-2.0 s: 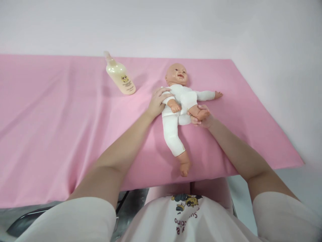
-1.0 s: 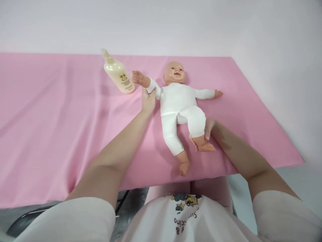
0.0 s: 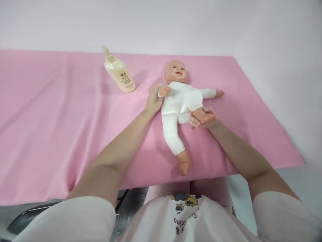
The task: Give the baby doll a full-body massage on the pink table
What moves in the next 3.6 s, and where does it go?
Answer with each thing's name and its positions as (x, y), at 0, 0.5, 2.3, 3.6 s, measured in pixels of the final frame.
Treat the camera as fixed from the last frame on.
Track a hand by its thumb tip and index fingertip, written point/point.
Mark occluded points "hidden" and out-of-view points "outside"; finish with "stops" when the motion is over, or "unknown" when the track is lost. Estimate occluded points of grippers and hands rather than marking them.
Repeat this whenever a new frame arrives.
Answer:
left hand: (166, 93)/(166, 89) (154, 85)/(151, 84) (150, 84)/(153, 85) (162, 89)/(160, 85)
right hand: (202, 109)/(191, 115) (203, 139)/(188, 140) (203, 141)/(187, 140) (201, 110)/(189, 115)

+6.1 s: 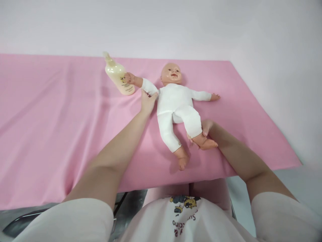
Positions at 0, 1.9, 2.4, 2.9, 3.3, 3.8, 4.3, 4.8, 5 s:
left hand: (158, 91)/(151, 87) (156, 89)/(154, 86) (168, 99)/(169, 93) (159, 91)/(157, 88) (152, 88)/(149, 87) (163, 96)/(164, 90) (164, 97)/(167, 91) (156, 91)/(154, 88) (155, 90)/(151, 88)
right hand: (202, 132)/(191, 139) (207, 128)/(192, 138) (191, 105)/(183, 115) (201, 123)/(186, 131) (200, 137)/(186, 141) (207, 117)/(194, 128) (190, 109)/(184, 116) (203, 131)/(188, 137) (197, 142)/(184, 143)

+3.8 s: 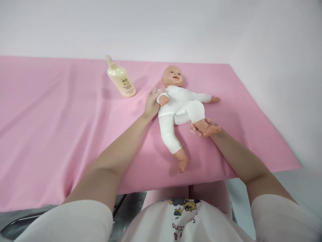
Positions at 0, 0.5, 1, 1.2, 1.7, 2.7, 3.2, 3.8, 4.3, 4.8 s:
left hand: (164, 98)/(164, 92) (165, 99)/(167, 93) (157, 93)/(154, 90) (155, 92)/(152, 90) unknown
right hand: (207, 119)/(194, 130) (190, 111)/(184, 118) (203, 133)/(188, 139) (196, 144)/(184, 145) (205, 139)/(187, 140) (202, 117)/(187, 121) (198, 142)/(183, 142) (192, 109)/(185, 114) (196, 112)/(185, 118) (201, 135)/(189, 142)

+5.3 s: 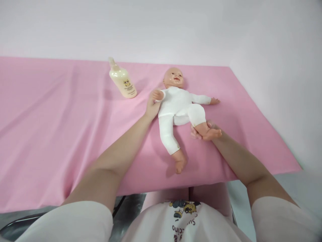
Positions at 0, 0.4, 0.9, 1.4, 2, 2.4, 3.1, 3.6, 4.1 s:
left hand: (164, 97)/(163, 92) (169, 102)/(171, 98) (156, 92)/(154, 89) (150, 89)/(155, 91) (172, 103)/(174, 99) (170, 102)/(170, 96) (146, 89)/(150, 89) (166, 100)/(169, 95) (166, 101)/(169, 95)
right hand: (209, 125)/(195, 133) (191, 113)/(185, 118) (200, 127)/(186, 133) (202, 148)/(184, 148) (193, 109)/(186, 115) (194, 112)/(185, 116) (200, 148)/(185, 148) (206, 122)/(192, 127) (193, 108)/(185, 114)

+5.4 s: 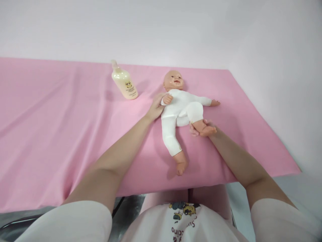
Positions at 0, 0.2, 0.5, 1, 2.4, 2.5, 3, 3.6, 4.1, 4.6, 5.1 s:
left hand: (168, 102)/(168, 97) (169, 104)/(172, 99) (170, 104)/(172, 99) (153, 93)/(152, 90) (165, 100)/(165, 94) (163, 98)/(161, 93) (151, 93)/(150, 90) (165, 100)/(165, 97) (169, 103)/(172, 99) (152, 93)/(155, 91) (152, 93)/(153, 91)
right hand: (202, 120)/(191, 128) (193, 111)/(188, 118) (192, 110)/(187, 118) (199, 136)/(186, 140) (194, 111)/(186, 117) (194, 114)/(185, 119) (194, 138)/(181, 138) (205, 120)/(192, 128) (195, 109)/(187, 120) (200, 136)/(185, 139) (201, 143)/(186, 144)

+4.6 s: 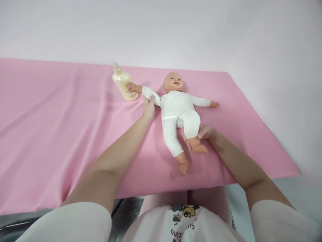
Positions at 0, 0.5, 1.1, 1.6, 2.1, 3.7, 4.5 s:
left hand: (152, 95)/(155, 92) (152, 94)/(153, 92) (169, 105)/(174, 101) (161, 97)/(158, 94) (152, 94)/(150, 93) (150, 94)/(150, 92) (168, 105)/(171, 103)
right hand: (200, 138)/(185, 141) (201, 144)/(186, 145) (191, 112)/(186, 117) (201, 127)/(186, 133) (197, 142)/(185, 143) (190, 139)/(183, 140) (192, 113)/(186, 119)

